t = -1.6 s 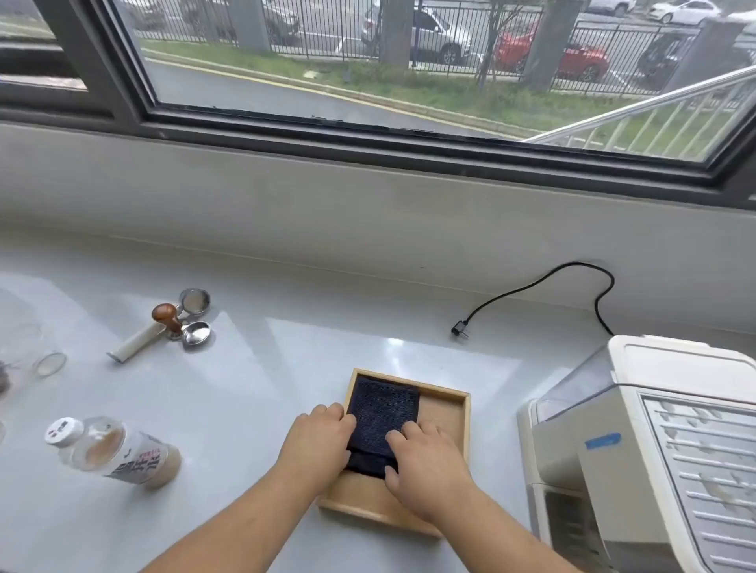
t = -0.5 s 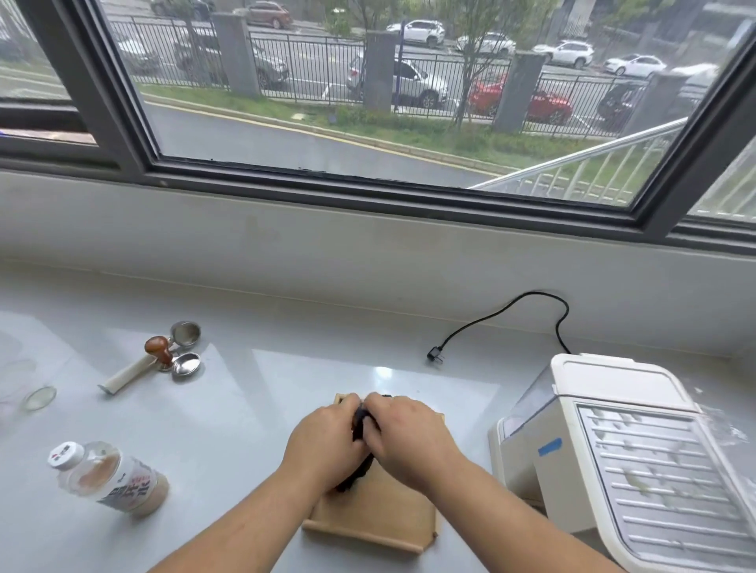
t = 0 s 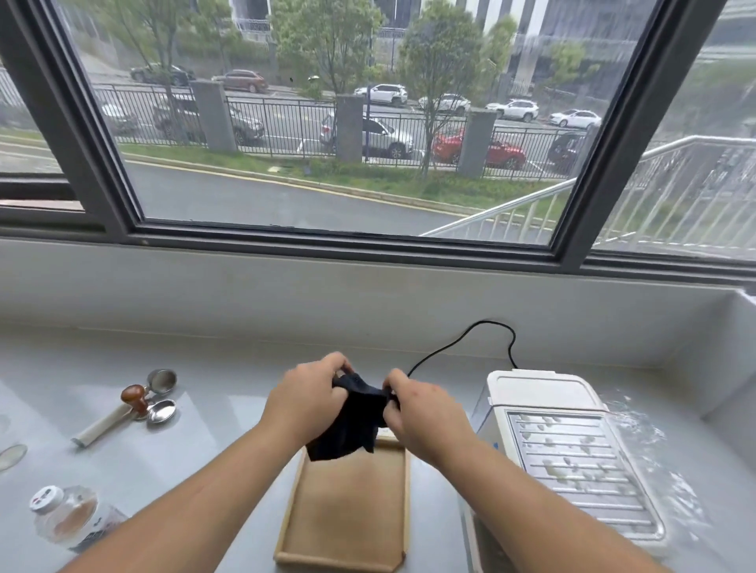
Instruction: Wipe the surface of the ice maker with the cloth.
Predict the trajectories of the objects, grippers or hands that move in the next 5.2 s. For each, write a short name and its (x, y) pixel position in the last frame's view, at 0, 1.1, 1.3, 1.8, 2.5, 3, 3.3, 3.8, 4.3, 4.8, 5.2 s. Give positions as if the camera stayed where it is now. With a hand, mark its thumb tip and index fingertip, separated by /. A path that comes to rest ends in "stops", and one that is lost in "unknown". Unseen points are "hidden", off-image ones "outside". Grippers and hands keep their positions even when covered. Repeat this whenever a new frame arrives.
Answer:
dark navy cloth: (351, 417) (553, 368) (552, 387) (521, 380) (558, 424) (577, 483) (572, 448) (544, 402) (532, 411) (560, 523) (570, 467)
left hand: (331, 390)/(347, 375) (522, 395)/(520, 394) (537, 390)/(531, 377) (552, 392)/(517, 371) (581, 416)/(553, 383) (544, 410)/(541, 398) (531, 405)/(538, 393) (544, 412)/(537, 393) (528, 388)/(544, 395) (527, 401)/(524, 389) (526, 403)/(521, 397)
right hand: (392, 400)/(391, 395) (592, 346)/(588, 330) (581, 367)/(572, 353) (533, 395)/(527, 379) (560, 463)/(551, 454) (610, 527)/(595, 506) (608, 468)/(605, 459) (559, 387)/(551, 375) (538, 436)/(533, 427) (609, 541)/(588, 518) (620, 480)/(602, 465)

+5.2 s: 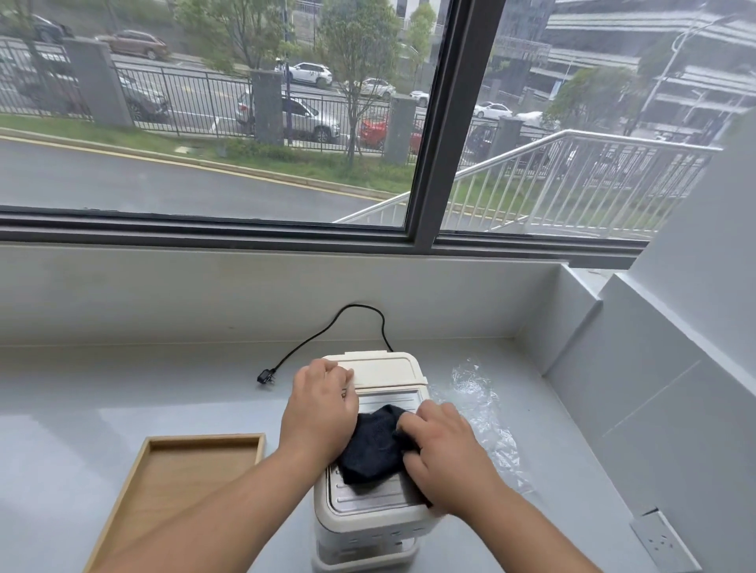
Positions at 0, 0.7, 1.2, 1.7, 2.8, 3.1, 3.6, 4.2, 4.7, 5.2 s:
dark navy cloth: (374, 444) (369, 365) (335, 373) (315, 364) (301, 429) (307, 430) (309, 436) (305, 492) (307, 544) (333, 572)
left hand: (347, 386)/(346, 380) (352, 387)/(346, 381) (355, 388)/(325, 374) (303, 386)/(306, 353) (307, 449)/(301, 414) (308, 444)/(303, 428) (294, 451)/(300, 437) (304, 508)/(297, 499) (319, 565)/(304, 547) outside
right hand: (415, 450)/(405, 438) (388, 363)/(392, 355) (346, 362)/(342, 344) (349, 400)/(350, 370) (350, 402)/(352, 372) (351, 401)/(352, 371) (352, 402)/(354, 370) (352, 401)/(353, 370) (355, 403)/(355, 372) (439, 420)/(427, 394)

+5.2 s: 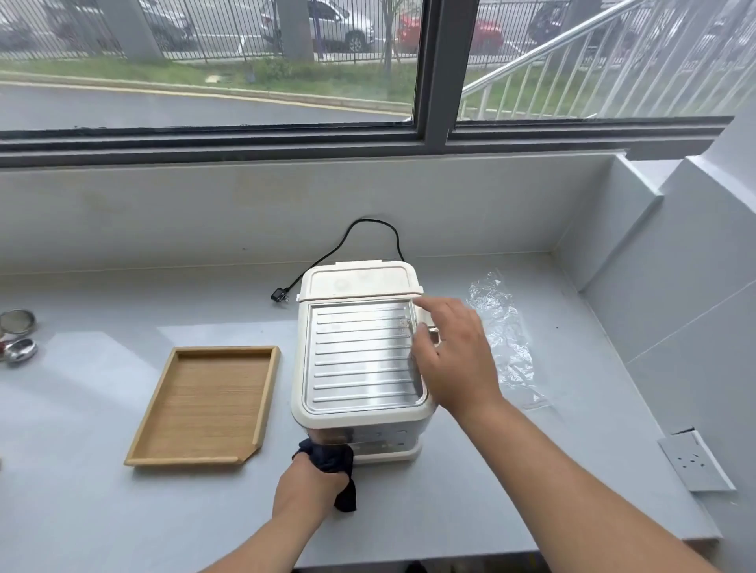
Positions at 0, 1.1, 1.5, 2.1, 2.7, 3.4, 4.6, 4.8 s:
dark navy cloth: (333, 463) (416, 446) (439, 416) (431, 442) (429, 413) (429, 360) (393, 266) (382, 276)
left hand: (340, 479)/(321, 465) (436, 453)/(416, 472) (490, 476)/(471, 449) (472, 367)/(464, 361) (413, 309)/(394, 289) (415, 309)/(394, 288) (413, 307)/(388, 282) (399, 303)/(379, 294)
right hand: (425, 327)/(415, 302) (421, 471)/(415, 438) (433, 435)/(430, 427) (434, 434)/(434, 416) (444, 422)/(429, 400) (431, 354)/(418, 340) (402, 285)/(376, 274) (390, 286)/(366, 267)

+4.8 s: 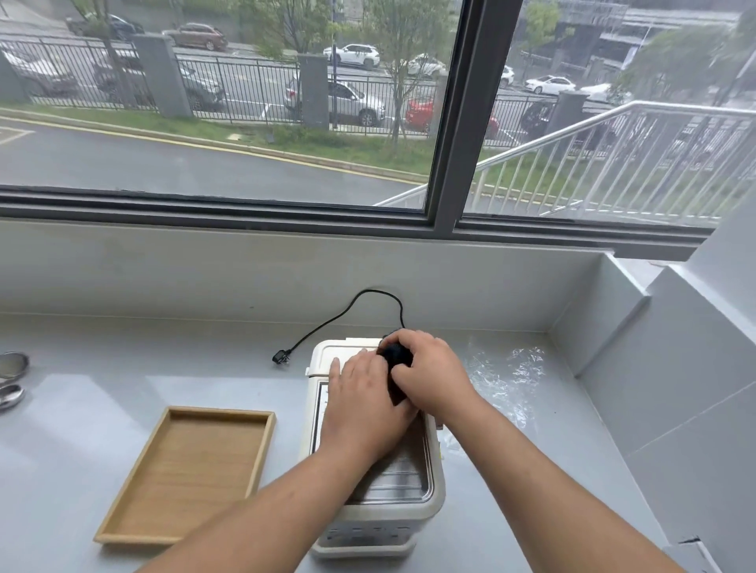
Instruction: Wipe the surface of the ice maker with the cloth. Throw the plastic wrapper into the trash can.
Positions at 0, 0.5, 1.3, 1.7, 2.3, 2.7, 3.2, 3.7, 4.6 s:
dark navy cloth: (397, 364) (364, 373) (350, 411) (339, 406) (363, 421) (394, 414) stops
left hand: (410, 389)/(389, 375) (360, 398)/(363, 349) (341, 445)/(338, 404) (328, 435)/(343, 368) (360, 423)/(369, 361) (405, 417)/(406, 361) (471, 407)/(462, 348) (537, 422)/(522, 368) (528, 419)/(521, 378)
right hand: (402, 371)/(379, 349) (365, 385)/(353, 357) (350, 436)/(345, 405) (334, 421)/(360, 374) (365, 423)/(398, 378) (412, 411)/(433, 371) (497, 411)/(510, 374) (555, 425)/(566, 392) (533, 421)/(547, 395)

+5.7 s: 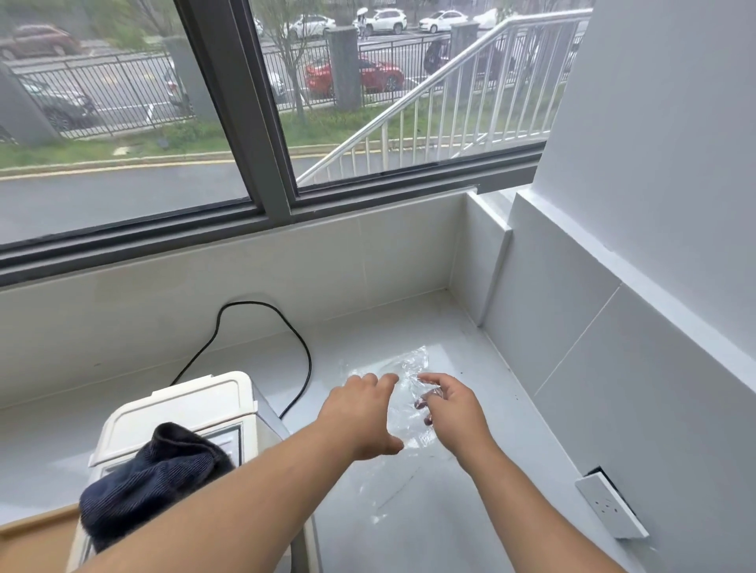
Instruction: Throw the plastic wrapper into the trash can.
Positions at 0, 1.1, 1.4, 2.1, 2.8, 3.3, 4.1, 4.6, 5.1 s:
clear plastic wrapper: (408, 408) (385, 383) (361, 415) (367, 540) outside hidden hidden outside outside
left hand: (400, 439)/(393, 374) (355, 391)/(372, 366) (344, 426)/(354, 395) outside/(367, 541) outside unknown
right hand: (431, 400)/(417, 378) (396, 368)/(381, 371) (366, 378)/(326, 385) (376, 487)/(349, 462) outside outside outside unknown

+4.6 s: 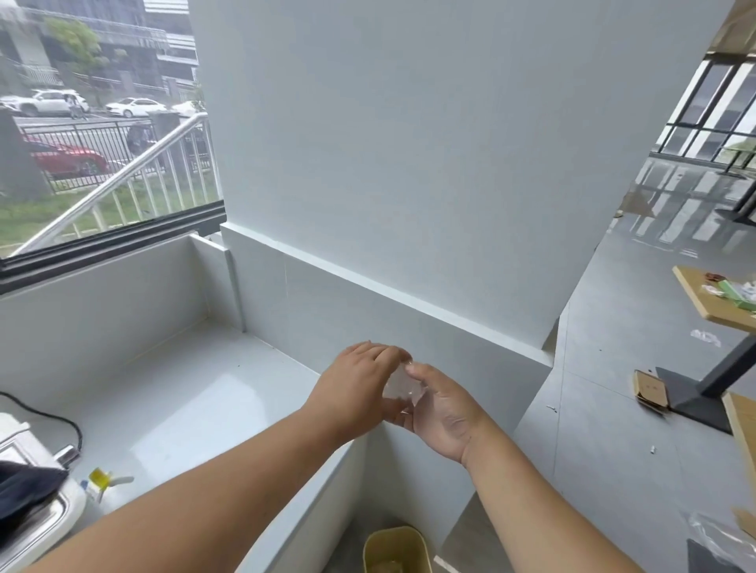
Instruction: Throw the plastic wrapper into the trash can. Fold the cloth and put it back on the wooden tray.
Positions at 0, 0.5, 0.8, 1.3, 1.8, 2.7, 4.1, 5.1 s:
clear plastic wrapper: (404, 388) (405, 425) (409, 456) (394, 500) (392, 534) outside stops
left hand: (408, 397)/(405, 357) (396, 446)/(395, 388) (386, 479)/(384, 423) (353, 476)/(347, 434) (344, 460)/(339, 429) (342, 458)/(338, 430) (342, 458)/(338, 430) (351, 462)/(340, 441)
right hand: (397, 365)/(376, 358) (396, 413)/(409, 401) (401, 452)/(411, 434) (392, 500)/(397, 475) (390, 521)/(394, 492) (384, 555)/(400, 524) (397, 547)/(407, 529) (401, 469)/(411, 445)

